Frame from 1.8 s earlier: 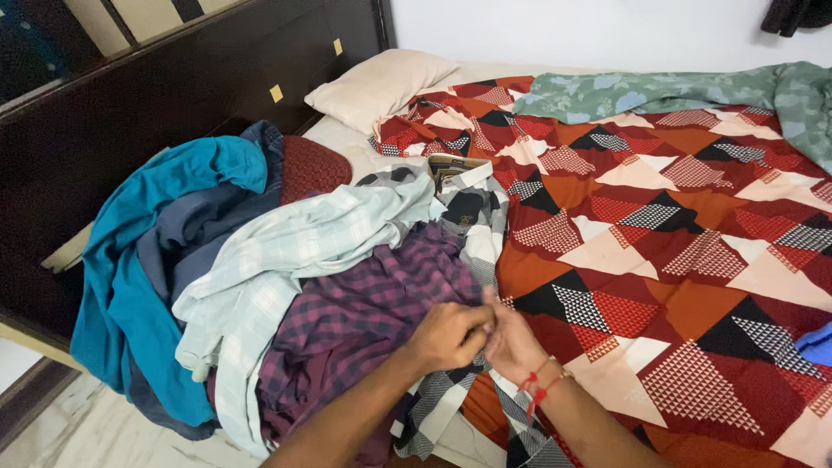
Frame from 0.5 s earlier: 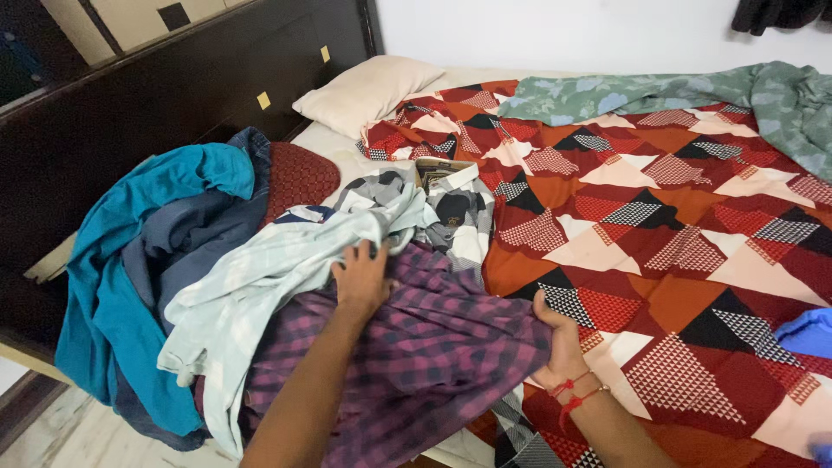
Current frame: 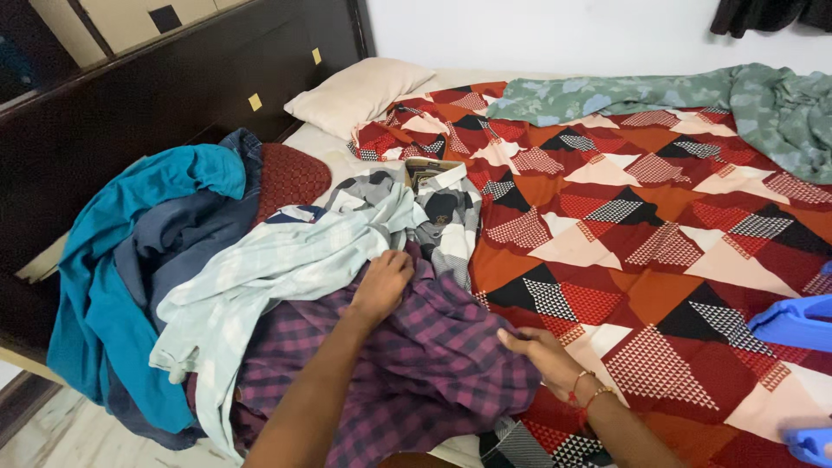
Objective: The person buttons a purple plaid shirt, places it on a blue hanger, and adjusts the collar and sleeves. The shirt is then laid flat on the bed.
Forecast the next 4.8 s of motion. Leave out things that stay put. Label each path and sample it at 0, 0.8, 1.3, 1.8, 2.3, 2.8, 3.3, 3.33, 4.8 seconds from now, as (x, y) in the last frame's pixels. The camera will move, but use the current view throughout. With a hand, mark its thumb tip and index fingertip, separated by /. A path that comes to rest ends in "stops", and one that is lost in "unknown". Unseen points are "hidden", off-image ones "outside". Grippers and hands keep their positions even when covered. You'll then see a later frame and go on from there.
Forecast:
purple plaid shirt: (406, 358) (409, 366) (419, 366) (469, 364) (492, 397) (489, 399) (571, 430) (581, 425) outside
pale mint checked shirt: (266, 268) (277, 305) (259, 304) (260, 313) (281, 307) stops
left hand: (400, 285)/(411, 271) (406, 305)/(415, 263) (334, 268)/(363, 243) (387, 280)/(375, 258) (526, 343)/(525, 268) (511, 277)/(485, 256) (561, 313)/(578, 341) (570, 317)/(590, 338) (507, 370)/(527, 346)
right hand: (502, 335)/(502, 339) (489, 339)/(474, 312) (568, 319)/(548, 294) (644, 248)/(624, 258) (602, 346)/(572, 294) (670, 413)/(665, 362) (766, 335)/(705, 339) (776, 330)/(712, 333) (728, 349)/(710, 356)

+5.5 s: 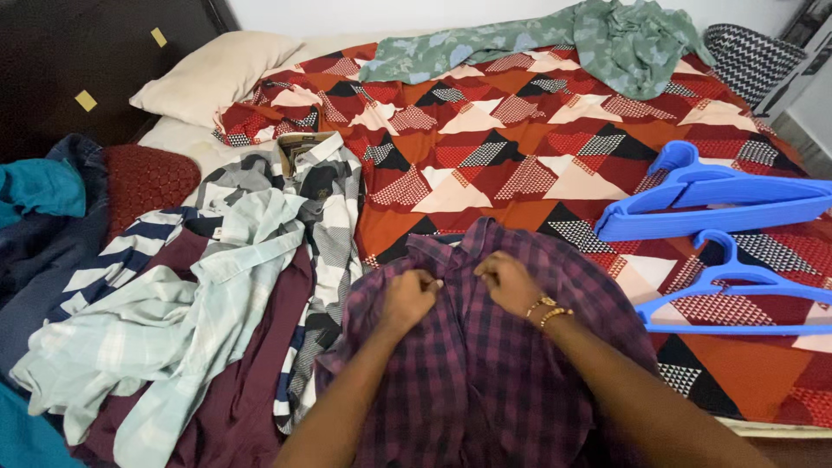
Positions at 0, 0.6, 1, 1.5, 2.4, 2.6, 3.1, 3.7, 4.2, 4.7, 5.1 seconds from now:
left hand: (437, 280)/(431, 280) (440, 246)/(437, 254) (432, 263)/(437, 264) (455, 271)/(445, 272) (450, 274)/(446, 274) (445, 277)/(444, 274) (423, 263)/(432, 263) (441, 284)/(435, 272) (442, 294)/(445, 286) (444, 285)/(437, 283) (450, 283)/(447, 284)
right hand: (486, 276)/(478, 272) (448, 244)/(460, 261) (456, 254)/(465, 271) (466, 266)/(473, 273) (461, 279)/(464, 285) (463, 281)/(460, 282) (496, 255)/(485, 261) (462, 277)/(466, 281) (453, 277)/(460, 282) (452, 279)/(458, 291) (460, 284)/(458, 288)

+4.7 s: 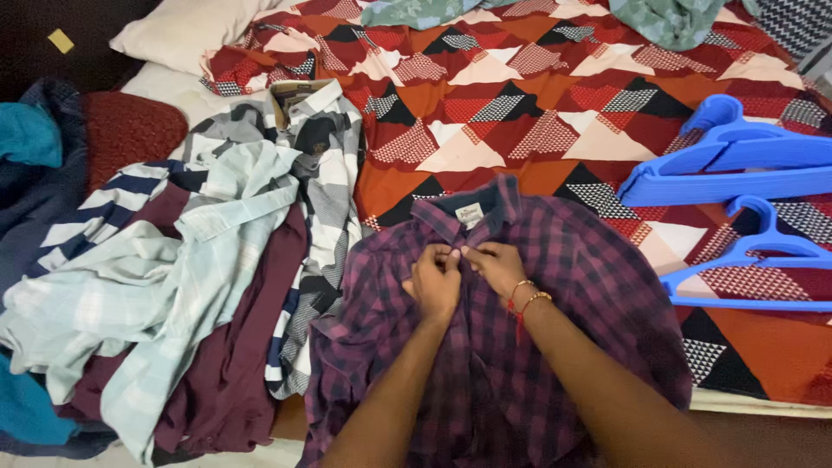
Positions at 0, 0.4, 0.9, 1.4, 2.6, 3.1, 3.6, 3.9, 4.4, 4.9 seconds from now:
left hand: (457, 256)/(449, 254) (462, 254)/(459, 255) (460, 257)/(457, 256) (453, 252)/(458, 252) (461, 286)/(459, 283) (466, 289)/(460, 291) (455, 282)/(454, 283) (455, 285)/(457, 282) (460, 287)/(456, 290) (410, 230)/(405, 236)
right hand: (464, 249)/(470, 263) (473, 255)/(471, 259) (473, 264)/(473, 268) (474, 254)/(477, 256) (477, 288)/(492, 276) (479, 292)/(480, 288) (477, 295)/(478, 293) (475, 296)/(478, 293) (471, 296)/(479, 293) (514, 237)/(513, 239)

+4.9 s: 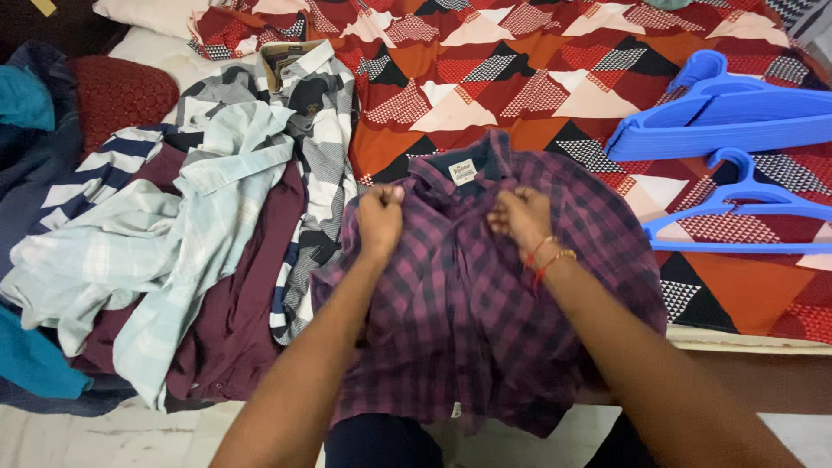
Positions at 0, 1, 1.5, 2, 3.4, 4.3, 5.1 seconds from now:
left hand: (399, 190)/(394, 197) (432, 254)/(430, 242) (434, 248)/(431, 241) (441, 245)/(436, 250) (438, 254)/(439, 251) (422, 239)/(426, 240) (403, 203)/(402, 208)
right hand: (500, 196)/(499, 198) (441, 253)/(453, 244) (450, 245)/(451, 236) (445, 243)/(455, 240) (462, 251)/(456, 249) (471, 242)/(466, 246) (483, 191)/(479, 179)

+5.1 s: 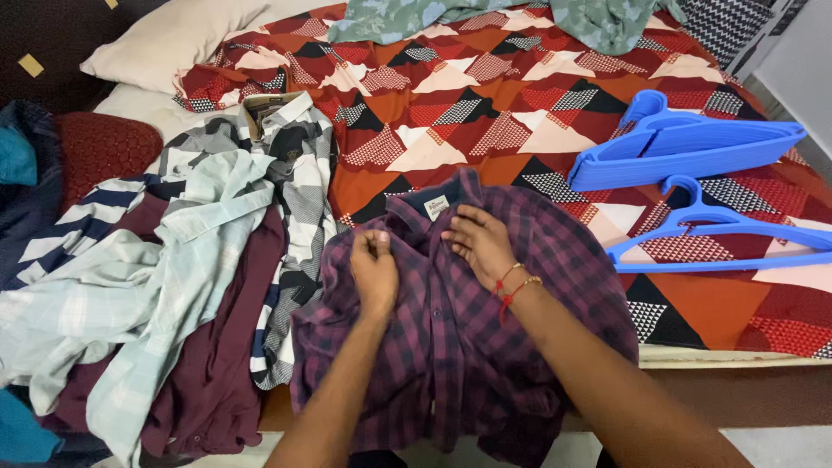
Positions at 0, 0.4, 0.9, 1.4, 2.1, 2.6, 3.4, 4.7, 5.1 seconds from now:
left hand: (384, 234)/(384, 239) (426, 288)/(418, 271) (419, 305)/(404, 274) (415, 266)/(393, 239) (415, 280)/(410, 273) (424, 287)/(417, 284) (432, 290)/(422, 289) (420, 284)/(418, 285) (413, 277)/(413, 279)
right hand: (458, 220)/(455, 209) (457, 250)/(450, 242) (426, 305)/(437, 286) (437, 271)/(435, 268) (428, 269)/(435, 268) (432, 288)/(442, 284) (436, 290)/(443, 285) (435, 293)/(437, 291) (448, 272)/(447, 272)

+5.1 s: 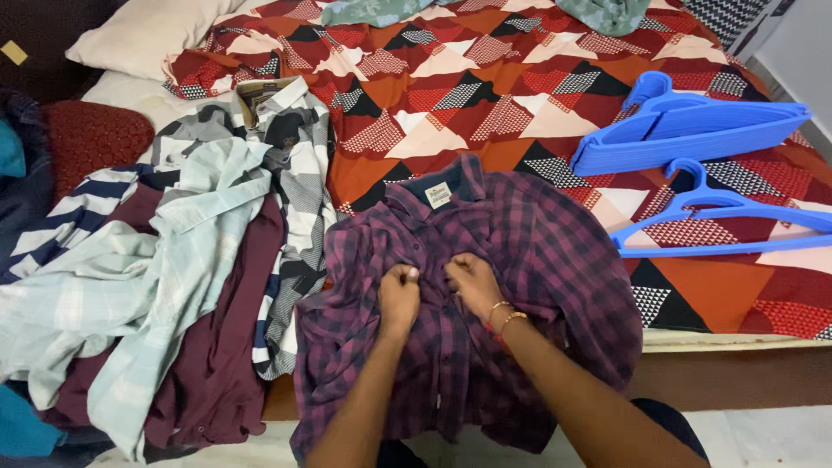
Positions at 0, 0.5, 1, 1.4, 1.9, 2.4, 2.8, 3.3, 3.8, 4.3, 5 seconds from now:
left hand: (413, 270)/(412, 273) (398, 222)/(396, 224) (428, 289)/(423, 278) (437, 317)/(425, 303) (411, 301)/(407, 296) (423, 286)/(419, 262) (421, 271)/(411, 235) (408, 269)/(407, 263) (429, 275)/(428, 271) stops
right hand: (447, 265)/(447, 265) (476, 206)/(477, 203) (437, 271)/(444, 260) (448, 309)/(452, 290) (487, 287)/(479, 284) (431, 294)/(442, 272) (433, 283)/(445, 248) (424, 277)/(441, 267) (444, 270)/(446, 275) (449, 276)/(443, 276) (447, 278)/(443, 277)

